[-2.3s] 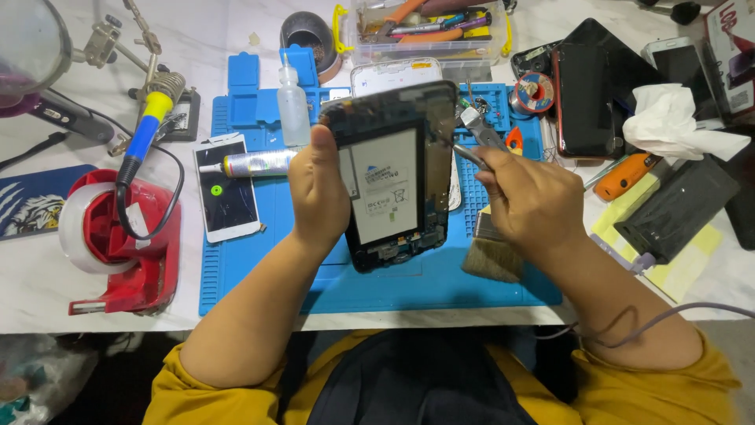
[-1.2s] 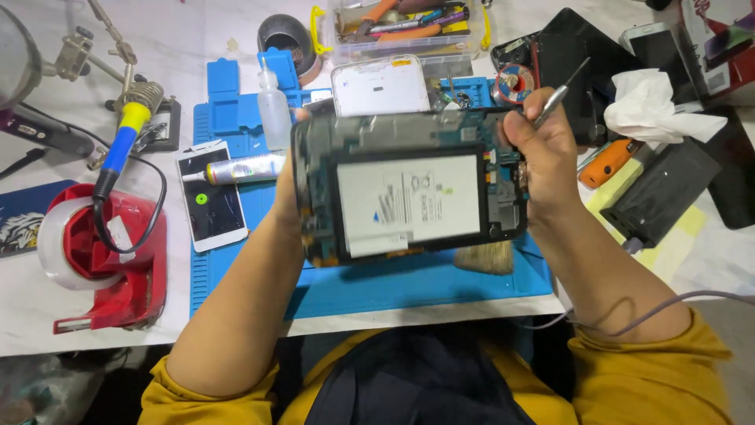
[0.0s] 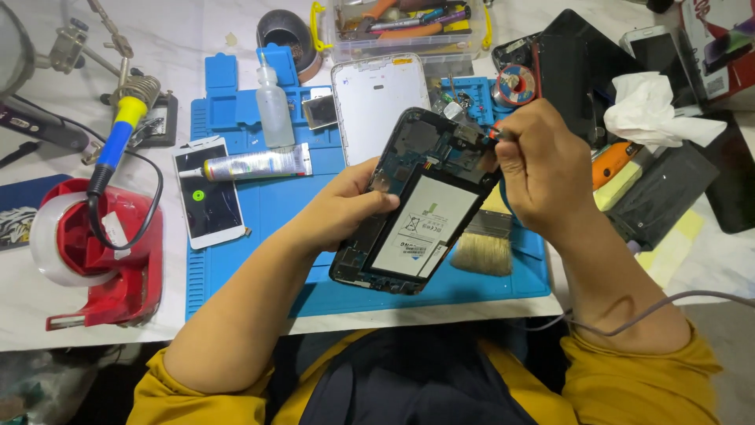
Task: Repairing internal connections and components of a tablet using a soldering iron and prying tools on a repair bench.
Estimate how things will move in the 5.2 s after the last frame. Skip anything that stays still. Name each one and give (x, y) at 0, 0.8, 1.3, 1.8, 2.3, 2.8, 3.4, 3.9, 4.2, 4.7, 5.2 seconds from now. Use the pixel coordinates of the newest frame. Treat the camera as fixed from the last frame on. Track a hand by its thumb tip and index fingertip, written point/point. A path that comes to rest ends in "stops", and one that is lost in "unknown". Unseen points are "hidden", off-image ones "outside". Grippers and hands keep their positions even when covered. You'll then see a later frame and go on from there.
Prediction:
opened black tablet with white battery: (415, 203) (404, 199) (405, 199) (405, 201) (407, 201) (411, 200) (413, 212) (416, 216) (415, 214) (414, 214) (430, 219)
silver precision screwdriver: (498, 133) (448, 165) (448, 165) (447, 164) (446, 165) (448, 168) (447, 184) (450, 191) (448, 189) (447, 188) (456, 195)
blue tablet circuit board: (392, 171) (374, 166) (375, 166) (376, 167) (377, 167) (381, 172) (376, 187) (377, 194) (376, 193) (375, 192) (392, 209)
left hand: (402, 196)/(414, 191) (391, 170)/(398, 166) (394, 171)/(400, 168) (395, 174)/(401, 169) (396, 178)/(401, 174) (399, 180)/(404, 181) (389, 173)/(392, 200) (392, 179)/(391, 211) (390, 177)/(389, 209) (389, 175)/(392, 205) (413, 205)/(406, 213)
right hand: (505, 141)/(502, 133) (455, 168)/(452, 169) (450, 167)/(449, 164) (448, 163)/(451, 165) (446, 164)/(451, 164) (448, 169)/(457, 167) (448, 192)/(457, 177) (446, 196)/(457, 186) (444, 194)/(457, 186) (445, 192)/(463, 180) (461, 193)/(473, 196)

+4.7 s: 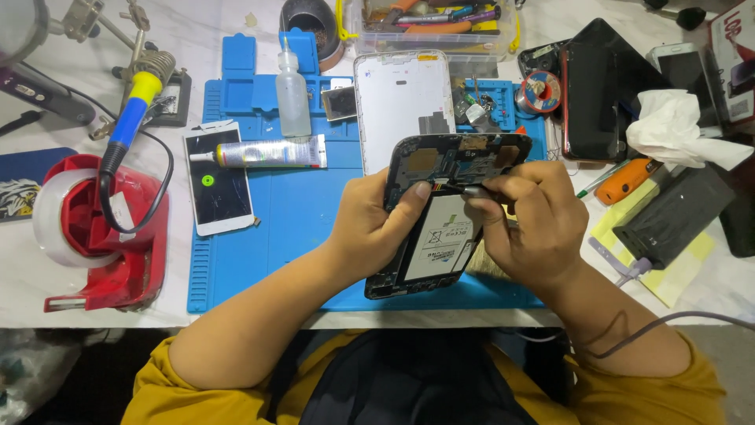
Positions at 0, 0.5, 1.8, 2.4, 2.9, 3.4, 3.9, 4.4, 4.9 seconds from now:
opened black tablet with white battery: (444, 216) (457, 222) (435, 207) (437, 217) (485, 212) (489, 217) (489, 222) stops
silver precision screwdriver: (477, 191) (488, 200) (517, 182) (502, 228) (566, 207) (560, 229) (557, 249) (555, 259) (557, 261)
blue tablet circuit board: (405, 190) (418, 209) (387, 177) (389, 176) (428, 196) (438, 201) (439, 212) stops
left hand: (422, 174)/(420, 205) (441, 206)/(432, 214) (426, 183)/(418, 171) (428, 181)/(390, 118) (432, 183)/(440, 158) (431, 185)/(455, 162) (423, 181)/(464, 167) (423, 181)/(454, 156) (423, 181)/(453, 163)
right hand: (476, 196)/(493, 184) (495, 199)/(505, 202) (495, 193)/(526, 140) (469, 219)/(506, 133) (524, 188)/(566, 126) (518, 206)/(572, 143) (515, 220)/(571, 158) (514, 227)/(570, 160) (515, 228)/(566, 163)

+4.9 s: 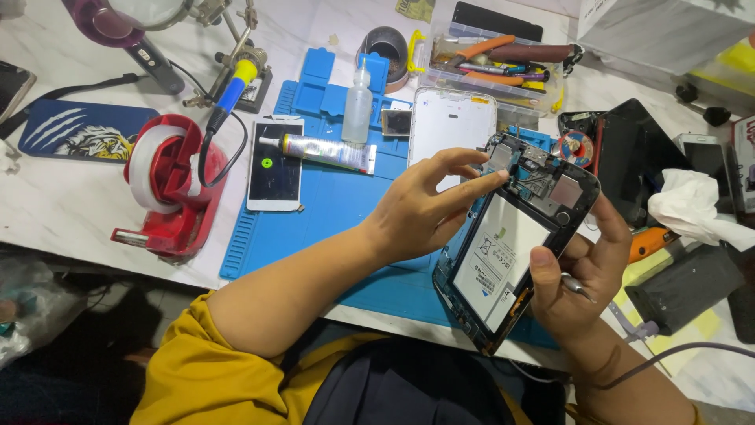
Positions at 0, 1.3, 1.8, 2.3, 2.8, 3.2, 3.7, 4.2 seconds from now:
opened black tablet with white battery: (516, 242) (513, 240) (508, 244) stops
silver precision screwdriver: (573, 284) (569, 290) (566, 299) (564, 305) (562, 314) (564, 314) (564, 309) (567, 303)
blue tablet circuit board: (473, 220) (468, 216) (460, 223) (456, 234) (449, 244) (455, 241) (454, 228) (451, 231)
left hand: (465, 194)/(500, 178) (457, 181)/(496, 178) (446, 188)/(486, 183) (455, 194)/(482, 191) (490, 227)/(478, 199) (486, 224)/(459, 201) (469, 197)/(472, 189) (463, 191)/(469, 197)
right hand: (540, 248)/(594, 201) (535, 256)/(589, 206) (532, 271)/(580, 211) (526, 277)/(569, 214) (527, 290)/(565, 237) (523, 286)/(552, 213) (525, 281)/(571, 208) (530, 275)/(581, 209)

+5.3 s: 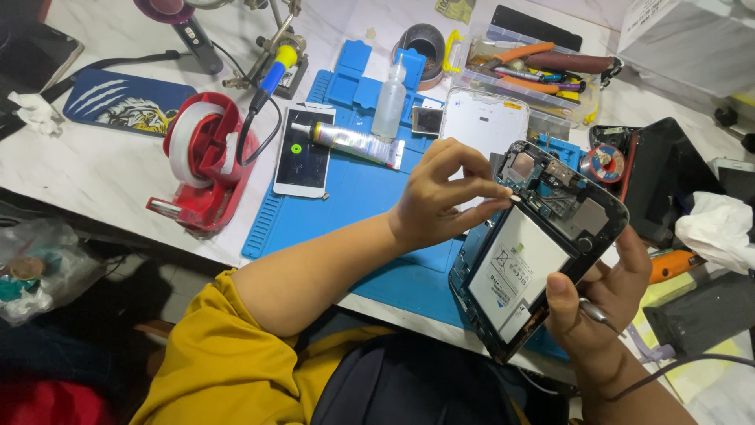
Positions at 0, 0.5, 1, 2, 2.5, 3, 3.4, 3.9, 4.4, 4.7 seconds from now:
opened black tablet with white battery: (537, 250) (516, 218) (530, 206) (532, 204) (529, 213) (519, 206) (519, 208) (519, 205) (526, 212) (526, 215)
silver precision screwdriver: (592, 312) (604, 207) (499, 247) (492, 257) (548, 269) (592, 189) (583, 193) (578, 200) (576, 205) (574, 216)
blue tablet circuit board: (483, 233) (472, 186) (485, 193) (482, 189) (480, 196) (476, 189) (476, 189) (478, 188) (483, 192) (482, 197)
left hand: (509, 203)/(504, 194) (501, 192)/(502, 177) (510, 207)/(504, 197) (509, 204)/(505, 194) (508, 207)/(502, 199) (508, 201)/(505, 190) (508, 202)/(502, 195) (509, 200)/(493, 199) (516, 206)/(501, 204) (510, 212)/(497, 208)
right hand: (556, 278)/(617, 220) (578, 196)/(604, 159) (513, 214)/(503, 226) (507, 216)/(499, 230) (559, 237)/(545, 220) (603, 188)/(605, 192) (590, 191)/(597, 194) (585, 203)/(590, 207) (585, 208)/(586, 217) (583, 220)/(584, 220)

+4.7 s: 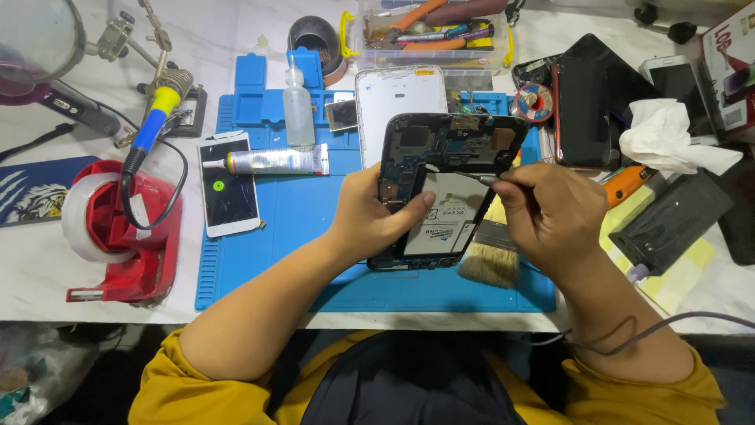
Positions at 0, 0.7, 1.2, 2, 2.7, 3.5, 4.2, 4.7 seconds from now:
opened black tablet with white battery: (445, 192) (439, 181) (442, 178) (446, 190) (423, 165) (439, 179) (451, 174) (462, 160)
silver precision screwdriver: (490, 181) (475, 209) (486, 214) (498, 204) (496, 150) (501, 181) (511, 185) (520, 177)
blue tablet circuit board: (396, 188) (396, 200) (396, 200) (405, 216) (382, 193) (416, 223) (437, 237) (414, 199)
left hand: (428, 195)/(415, 194) (422, 192)/(412, 185) (420, 199)/(387, 147) (418, 219)/(420, 203) (395, 183)/(393, 169) (426, 220)/(401, 202) (427, 220)/(420, 231) (425, 200)/(418, 168)
right hand: (497, 184)/(503, 180) (469, 217)/(469, 161) (480, 226)/(474, 168) (479, 224)/(471, 201) (476, 174)/(487, 156) (468, 185)/(482, 179) (476, 187)/(490, 179) (488, 174)/(498, 168)

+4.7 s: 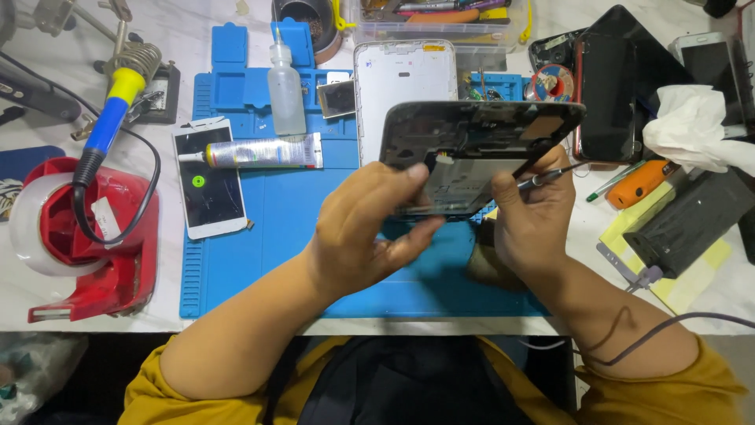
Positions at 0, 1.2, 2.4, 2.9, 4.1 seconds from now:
opened black tablet with white battery: (474, 157) (478, 133) (459, 155) (459, 154) (345, 102)
silver precision screwdriver: (540, 179) (542, 148) (530, 144) (530, 143) (503, 138)
blue tablet circuit board: (422, 213) (429, 170) (406, 164) (407, 164) (300, 103)
left hand: (435, 212)/(430, 178) (414, 197)/(430, 149) (409, 176)/(396, 122) (410, 177)/(395, 121) (331, 107)/(319, 77)
right hand: (504, 175)/(515, 168) (484, 151)/(526, 122) (478, 146)/(502, 128) (479, 145)/(502, 127) (492, 149)/(489, 123)

